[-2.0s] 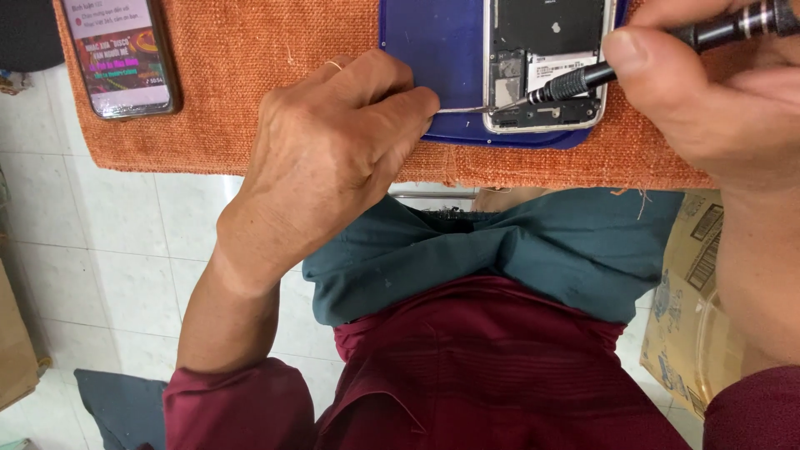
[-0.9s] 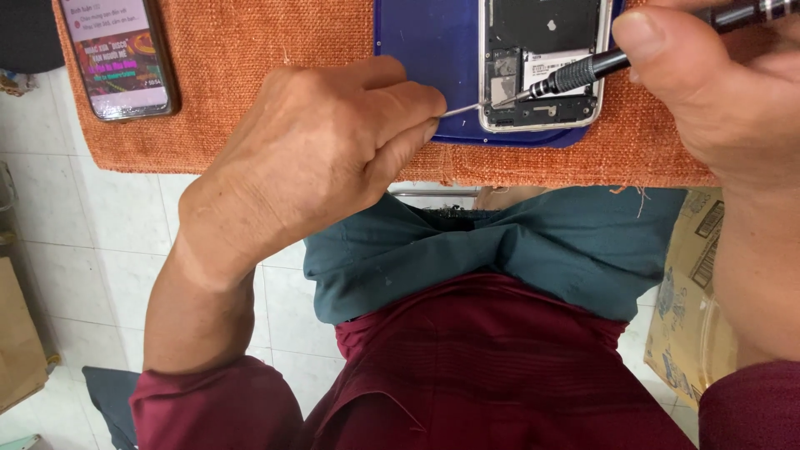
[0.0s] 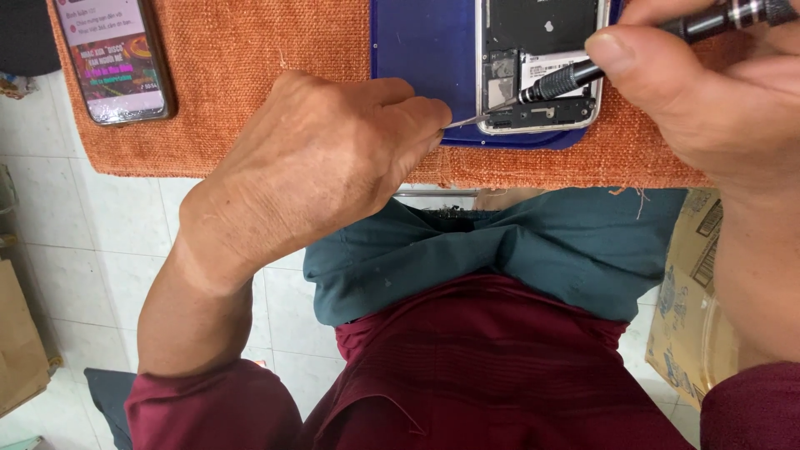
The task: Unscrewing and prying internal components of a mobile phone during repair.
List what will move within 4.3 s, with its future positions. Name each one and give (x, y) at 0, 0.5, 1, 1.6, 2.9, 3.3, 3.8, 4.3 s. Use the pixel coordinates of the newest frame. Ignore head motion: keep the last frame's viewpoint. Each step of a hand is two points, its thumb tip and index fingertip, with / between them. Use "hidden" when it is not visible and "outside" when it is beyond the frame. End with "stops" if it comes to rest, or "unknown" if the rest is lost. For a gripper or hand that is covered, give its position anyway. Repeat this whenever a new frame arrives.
black precision screwdriver: (640, 54) (644, 58) (635, 17) (491, 116) (658, 112) (653, 143) (625, 137) (607, 134)
thin metal tweezers: (454, 125) (457, 126) (409, 81) (392, 79) (438, 110) (456, 120) stops
left hand: (426, 116)/(400, 143) (435, 112)/(404, 140) (396, 74)/(378, 99) (378, 90)/(369, 104) (412, 124)/(421, 108) (429, 123)/(432, 125) (427, 119)/(430, 130) (416, 116)/(419, 144)
right hand: (606, 21)/(628, 32) (614, 17)/(631, 41) outside (508, 131)/(522, 129) (742, 92)/(680, 92) (713, 117)/(705, 77) (660, 120)/(715, 46) (637, 114)/(676, 48)

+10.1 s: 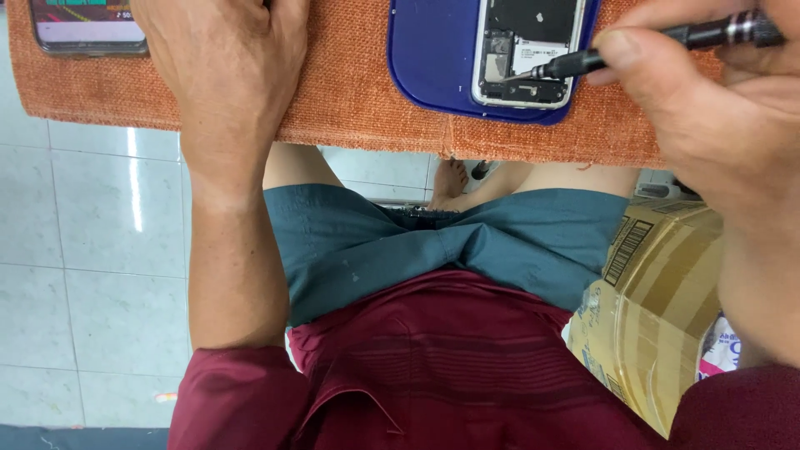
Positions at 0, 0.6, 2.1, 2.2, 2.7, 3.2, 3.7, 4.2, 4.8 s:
black precision screwdriver: (638, 51) (609, 59) (616, 64) (620, 55) (605, 73) (617, 67) (610, 63) (600, 76) (603, 84)
thin metal tweezers: hidden hidden hidden hidden hidden hidden outside (436, 81) (435, 84)
left hand: outside outside/(236, 2) outside/(253, 27) outside/(257, 33) outside/(283, 15) outside/(287, 11) outside (436, 82)/(424, 55) (432, 88)/(426, 63)
right hand: (608, 21)/(632, 22) (581, 35)/(589, 50) (604, 28)/outside (631, 16)/outside (614, 38)/(659, 7) (647, 26)/outside (640, 26)/outside (624, 40)/(661, 21) (632, 50)/(667, 37)

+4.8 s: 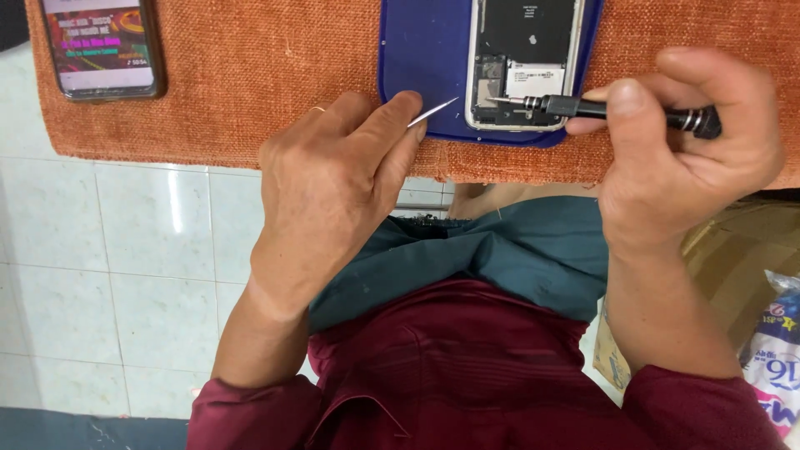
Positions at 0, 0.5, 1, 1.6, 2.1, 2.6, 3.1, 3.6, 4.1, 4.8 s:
black precision screwdriver: (600, 110) (593, 116) (624, 119) (614, 117) (616, 115) (614, 117) (622, 118) (630, 118) (620, 125) (628, 119)
thin metal tweezers: (422, 117) (429, 122) (313, 13) hidden hidden hidden hidden hidden hidden hidden
left hand: (420, 122)/(413, 98) (423, 129)/(419, 104) (321, 19)/(302, 34) outside/(280, 38) (367, 48)/(363, 35) (508, 153)/(501, 127) (517, 148)/(508, 120) (498, 131)/(502, 117) (497, 131)/(501, 117) (476, 128)/(476, 107)
right hand: (631, 75)/(667, 62) (627, 83)/(669, 62) (666, 82)/(708, 53) (654, 74)/(692, 51) (653, 72)/(686, 47) (647, 76)/(680, 53) (662, 79)/(694, 58) (672, 81)/(713, 54) (655, 86)/(692, 67) (631, 86)/(693, 39)

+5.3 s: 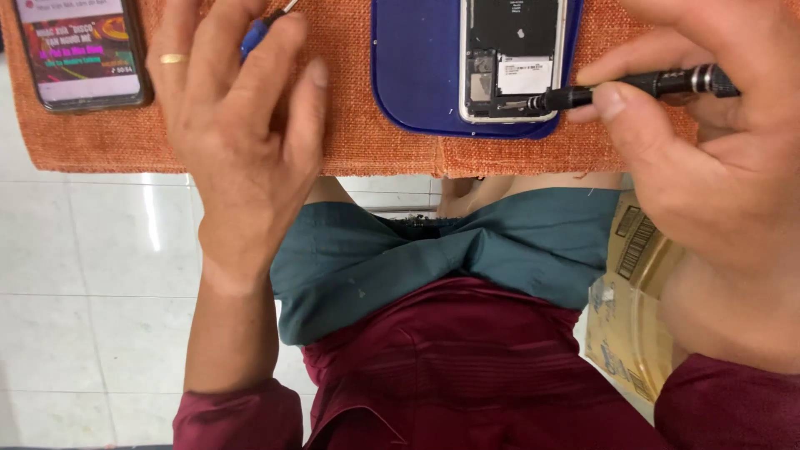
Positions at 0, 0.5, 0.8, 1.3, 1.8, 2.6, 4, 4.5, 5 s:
black precision screwdriver: (606, 93) (572, 70) (556, 89) (563, 93) (555, 92) (587, 72) hidden (605, 105) (562, 103)
blue-handled screwdriver: (258, 35) (258, 35) (258, 35) hidden hidden hidden (468, 36) (345, 38) (205, 41)
left hand: (298, 44)/(301, 19) (289, 32)/(271, 19) (285, 31)/(273, 17) (288, 35)/(275, 40) (286, 34)/(273, 37) (257, 32)/(272, 25) (469, 33)/(429, 46) unknown
right hand: (606, 81)/outside (534, 56)/(575, 54) (556, 68)/(519, 4) (545, 63)/(536, 17) (554, 81)/(522, 20) (566, 69)/(558, 27) unknown

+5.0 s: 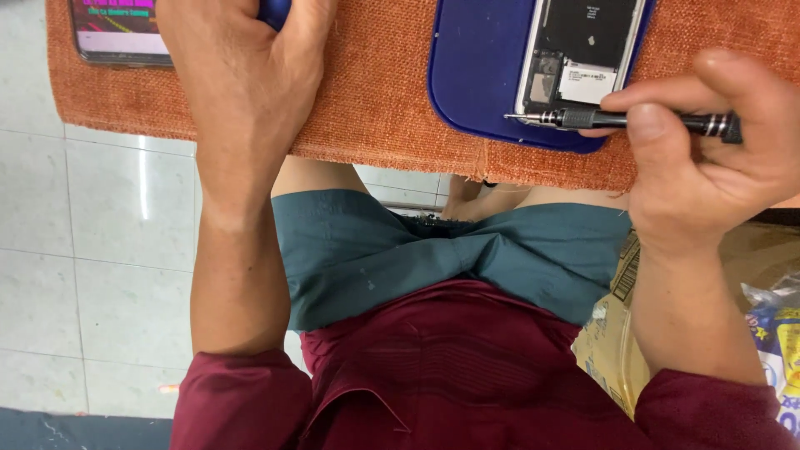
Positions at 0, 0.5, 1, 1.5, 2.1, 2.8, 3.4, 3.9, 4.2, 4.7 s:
black precision screwdriver: (621, 120) (702, 117) (715, 121) (719, 122) (704, 110) (724, 133) (726, 133) (727, 135) (723, 130) (727, 128)
blue-handled screwdriver: (275, 9) outside (297, 2) (304, 3) (308, 4) (305, 7) stops
left hand: outside/(241, 31) outside/(285, 16) outside outside outside outside outside outside outside outside
right hand: (646, 97)/(706, 58) (771, 91)/outside (777, 92)/outside (782, 92)/outside (762, 78)/outside (788, 100)/outside (785, 102)/outside (786, 101)/outside (785, 90)/outside (793, 86)/outside

